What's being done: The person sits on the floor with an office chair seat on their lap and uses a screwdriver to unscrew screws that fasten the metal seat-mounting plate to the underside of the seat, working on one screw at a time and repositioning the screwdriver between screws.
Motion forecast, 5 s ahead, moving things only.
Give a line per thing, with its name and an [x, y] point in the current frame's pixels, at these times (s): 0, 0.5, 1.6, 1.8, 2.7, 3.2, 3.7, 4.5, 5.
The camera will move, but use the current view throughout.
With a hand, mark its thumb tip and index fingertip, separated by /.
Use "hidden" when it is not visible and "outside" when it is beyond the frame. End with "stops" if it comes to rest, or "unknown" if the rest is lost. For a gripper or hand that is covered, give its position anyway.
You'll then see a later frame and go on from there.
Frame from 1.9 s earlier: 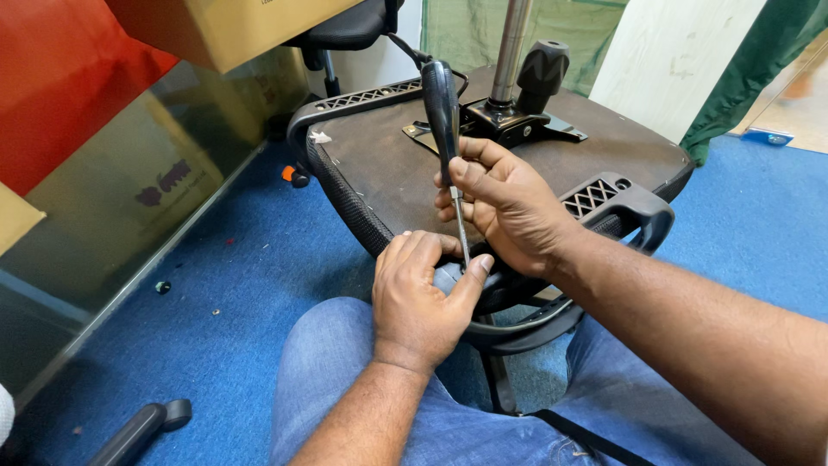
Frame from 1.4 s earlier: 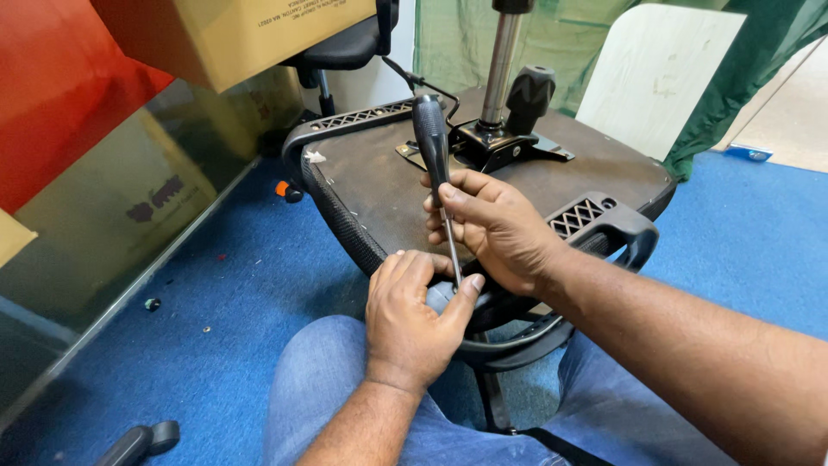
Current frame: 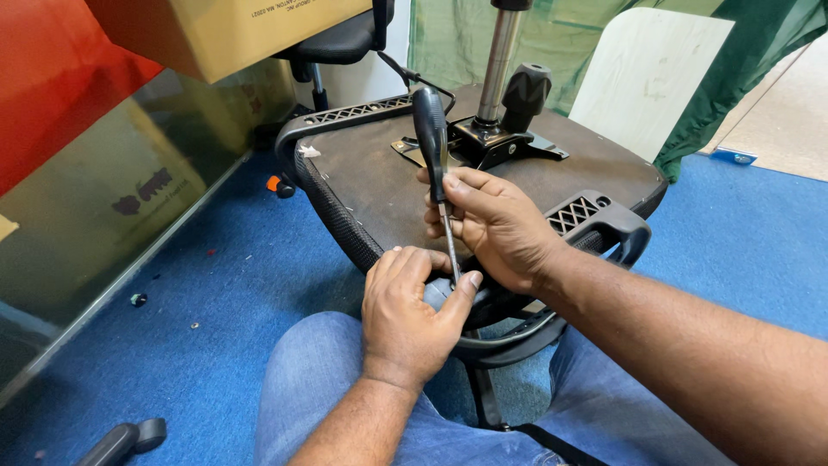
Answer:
right hand: [450, 182]/[424, 178] [459, 183]/[437, 165] [459, 182]/[434, 181] [449, 187]/[429, 169] [450, 187]/[427, 182] [448, 188]/[424, 186] [447, 184]/[436, 183] stops

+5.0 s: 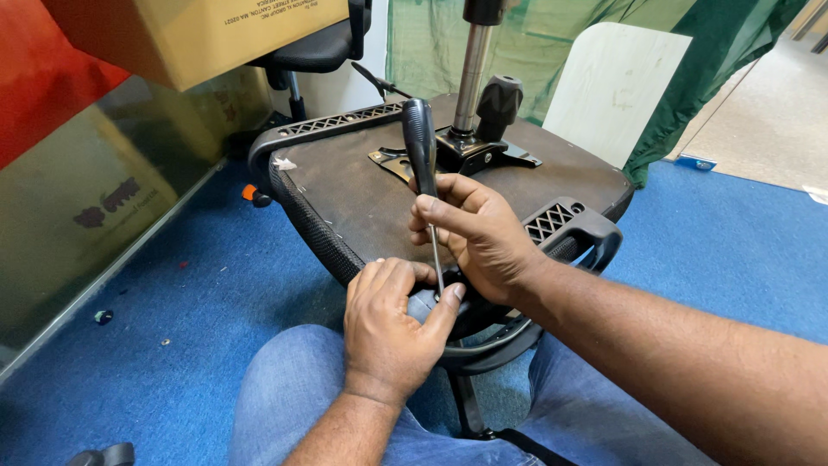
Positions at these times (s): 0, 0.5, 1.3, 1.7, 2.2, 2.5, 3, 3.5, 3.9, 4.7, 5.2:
right hand: [423, 201]/[416, 189] [435, 193]/[427, 192] [440, 191]/[425, 193] [438, 188]/[424, 187] [434, 190]/[420, 188] [438, 186]/[427, 187] [435, 190]/[414, 189] [447, 178]/[413, 195] [434, 186]/[420, 195] [435, 183]/[416, 185] [431, 193]/[415, 183]

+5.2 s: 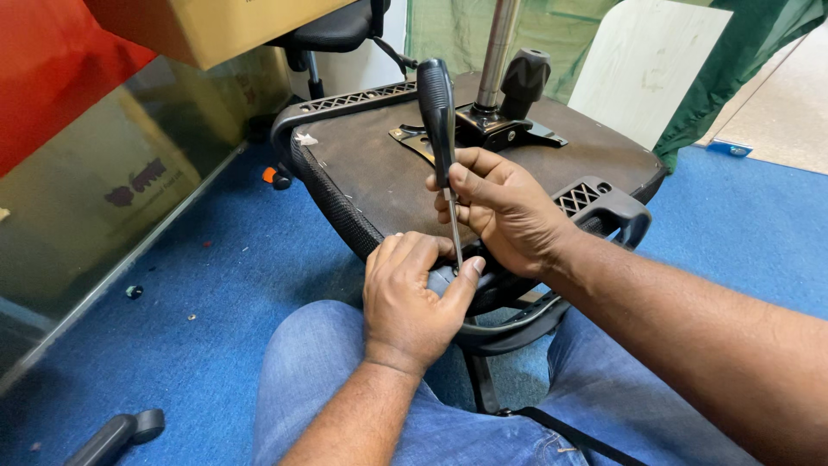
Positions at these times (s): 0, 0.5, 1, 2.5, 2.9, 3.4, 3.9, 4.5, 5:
right hand: [457, 167]/[441, 158] [463, 163]/[439, 157] [459, 160]/[439, 153] [459, 164]/[433, 162] [456, 166]/[429, 161] [456, 165]/[430, 162] [442, 177]/[430, 154] [467, 160]/[443, 161] [461, 159]/[444, 155]

